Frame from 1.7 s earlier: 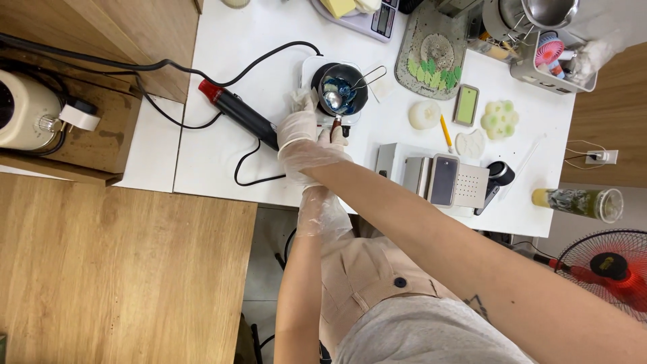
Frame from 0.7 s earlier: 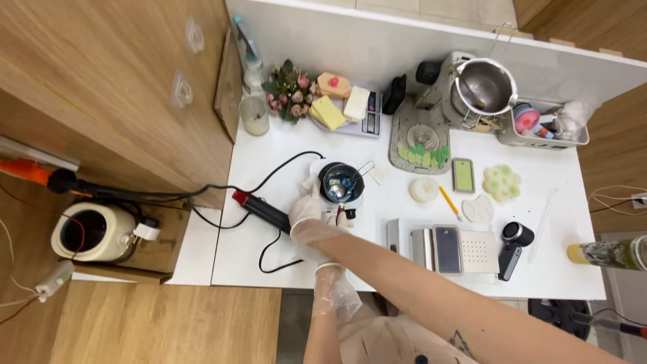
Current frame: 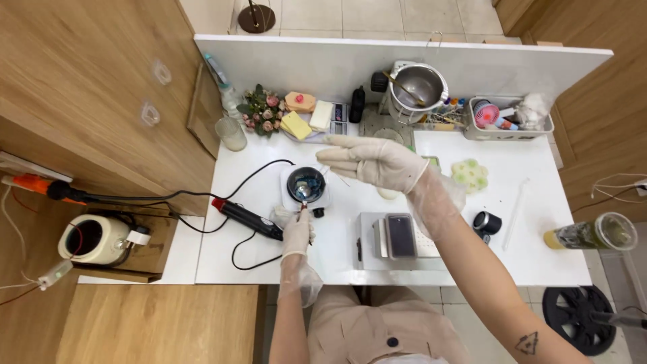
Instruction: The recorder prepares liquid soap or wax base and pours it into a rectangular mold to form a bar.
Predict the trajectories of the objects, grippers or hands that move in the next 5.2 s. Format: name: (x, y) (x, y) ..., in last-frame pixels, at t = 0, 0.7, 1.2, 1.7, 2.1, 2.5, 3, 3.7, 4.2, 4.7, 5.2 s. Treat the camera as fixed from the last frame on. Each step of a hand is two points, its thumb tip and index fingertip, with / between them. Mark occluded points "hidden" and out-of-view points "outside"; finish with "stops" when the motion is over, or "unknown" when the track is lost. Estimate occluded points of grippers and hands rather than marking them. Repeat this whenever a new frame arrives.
white paper tissue: (280, 214) (281, 229) (248, 177) (349, 161) (414, 176) (423, 204) (416, 222) (404, 216) (403, 217) (400, 203) (408, 204)
small black saucepan with wooden handle: (306, 185) (324, 186) stops
left hand: (304, 212)/(311, 223) (265, 216)/(261, 207) (238, 185)/(237, 186) (340, 175)/(339, 175) (402, 186)/(399, 185) (406, 204)/(399, 185) (421, 232)/(411, 207) (397, 213)/(404, 195) (382, 217)/(384, 203) (365, 211)/(392, 190) (381, 209)/(377, 179)
right hand: (348, 154)/(323, 143) (493, 210)/(475, 179) (509, 211)/(491, 183) (392, 192)/(401, 160) (428, 188)/(430, 164) (439, 217)/(453, 208) (429, 240)/(442, 233) (424, 221)/(415, 216) (432, 221)/(433, 199) (396, 245)/(405, 222) (422, 210)/(414, 206)

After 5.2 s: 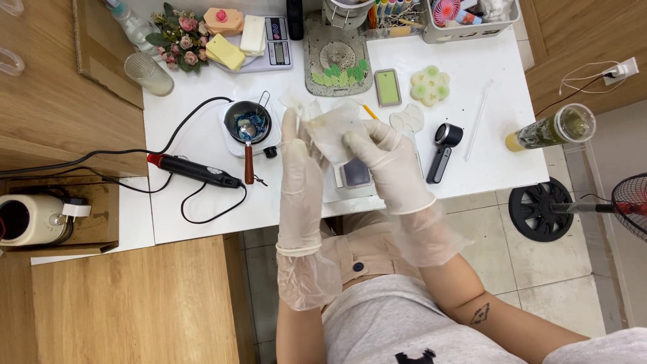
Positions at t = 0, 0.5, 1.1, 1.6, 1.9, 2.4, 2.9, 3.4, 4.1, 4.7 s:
white paper tissue: (333, 131) (344, 140) (331, 141) (318, 160) (302, 144) (318, 162) (311, 166) (346, 191) (340, 179) (352, 193)
left hand: (288, 144)/(292, 107) (325, 157)/(319, 147) (328, 178)/(294, 142) (309, 162)/(305, 153) (299, 153)/(295, 140) (277, 156)/(293, 143) (301, 167)/(302, 155) (322, 191)/(315, 163) (332, 194)/(330, 170) (355, 215)/(353, 186)
right hand: (351, 136)/(344, 133) (372, 120)/(359, 102) (360, 136)/(347, 126) (341, 130)/(330, 125) (322, 154)/(313, 138) (338, 153)/(328, 153) (365, 117)/(348, 104) (355, 182)/(351, 173) (347, 174)/(349, 168) (365, 204)/(369, 187)

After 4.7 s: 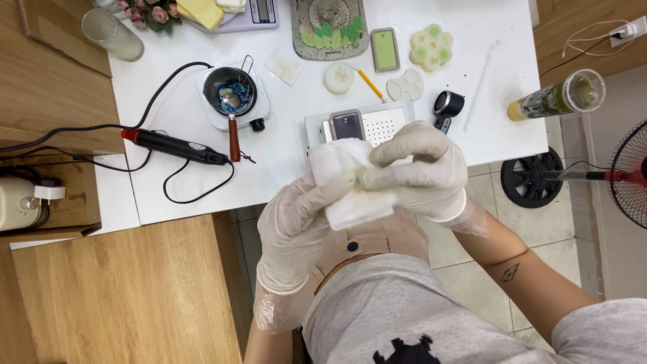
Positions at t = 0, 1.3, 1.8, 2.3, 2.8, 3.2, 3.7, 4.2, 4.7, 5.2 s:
white paper tissue: (351, 183) (331, 132) (355, 171) (347, 156) (352, 149) (351, 151) (359, 147) (310, 36) (279, 32) (291, 38)
metal spoon with wire loop handle: (240, 81) (240, 81) (240, 81) (240, 81) (240, 81) (240, 81) (240, 81) (240, 81) (240, 81) (241, 60)
left hand: (353, 207)/(352, 176) (320, 163)/(298, 132) (355, 194)/(342, 174) (355, 178)/(331, 163) (354, 160)/(340, 136) (346, 150)/(341, 137) (350, 126)/(342, 129) (276, 99)/(273, 96) (218, 121)/(212, 124) (186, 115)/(165, 151)
right hand: (364, 195)/(370, 178) (349, 134)/(343, 127) (376, 174)/(369, 164) (363, 170)/(367, 158) (358, 155)/(376, 143) (351, 130)/(354, 135) (357, 131)/(357, 135) (305, 16)/(314, 23) (262, 10)/outside (231, 51)/(234, 51)

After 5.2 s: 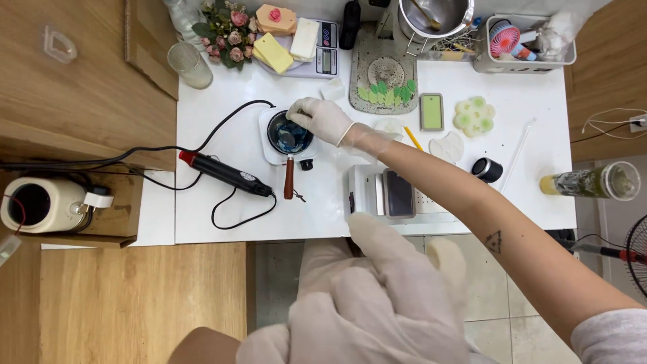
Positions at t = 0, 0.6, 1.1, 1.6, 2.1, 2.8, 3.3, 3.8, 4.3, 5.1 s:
small black saucepan with wooden handle: (290, 132) (290, 132) (290, 158) stops
metal spoon with wire loop handle: (296, 125) (288, 144) (294, 154) (288, 156) (300, 154) (300, 157) (300, 158) (298, 156) (300, 156) (290, 161)
left hand: (297, 210)/(268, 237) (353, 297)/(302, 251) (303, 199)/(318, 203) (301, 197)/(314, 208) (299, 198)/(314, 209) (298, 198)/(312, 210) stops
right hand: (291, 118)/(291, 117) (291, 140)/(286, 138) (301, 154)/(298, 150) (304, 158)/(299, 152) (309, 136)/(305, 144) (301, 145)/(297, 149) (301, 148)/(303, 151) (299, 142)/(301, 148) (302, 144)/(305, 146) (291, 156)/(289, 155)

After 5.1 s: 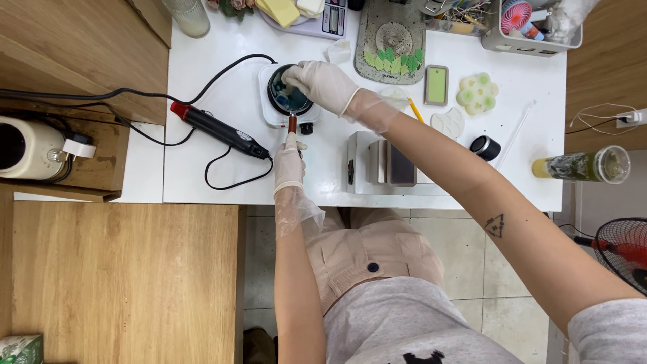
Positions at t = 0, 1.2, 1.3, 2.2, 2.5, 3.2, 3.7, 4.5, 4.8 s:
small black saucepan with wooden handle: (290, 90) (289, 90) (288, 89) (286, 90) (288, 89) (289, 84) (293, 81) (293, 79) (292, 75)
metal spoon with wire loop handle: (289, 85) (299, 87) (296, 85) (291, 85) (295, 83) (289, 76) (300, 70) stops
right hand: (291, 79)/(288, 78) (301, 70)/(306, 79) (300, 66)/(297, 81) (289, 68)/(293, 75) (293, 69)/(300, 68) (290, 73)/(296, 68) (298, 53)/(303, 62) (298, 51)/(301, 53) (296, 61)/(301, 61)

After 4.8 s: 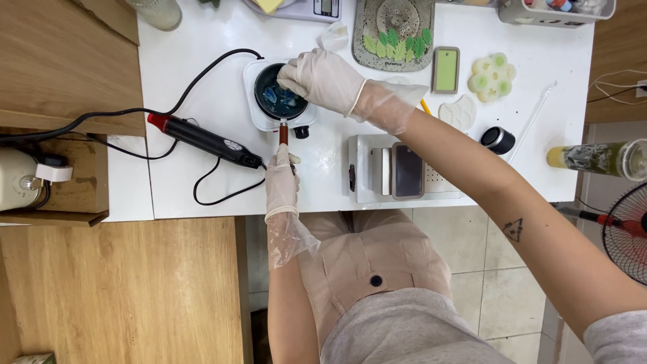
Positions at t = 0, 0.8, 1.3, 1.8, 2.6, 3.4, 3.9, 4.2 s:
small black saucepan with wooden handle: (281, 92) (286, 102) (287, 105) (285, 102) (283, 90) stops
metal spoon with wire loop handle: (287, 87) (294, 104) (294, 111) (295, 105) (290, 100) (284, 96) stops
left hand: (282, 145)/(295, 163) (286, 149)/(300, 166) (286, 148)/(298, 164) (283, 145)/(296, 161) (291, 133)/(288, 137) (287, 127)/(282, 133) (288, 124)/(287, 136) (290, 126)/(287, 137)
right hand: (283, 82)/(290, 79) (289, 104)/(296, 97) (290, 111)/(294, 103) (296, 105)/(298, 101) (310, 99)/(308, 99) (291, 97)/(290, 94) (298, 95)/(299, 96) (299, 94)/(296, 94)

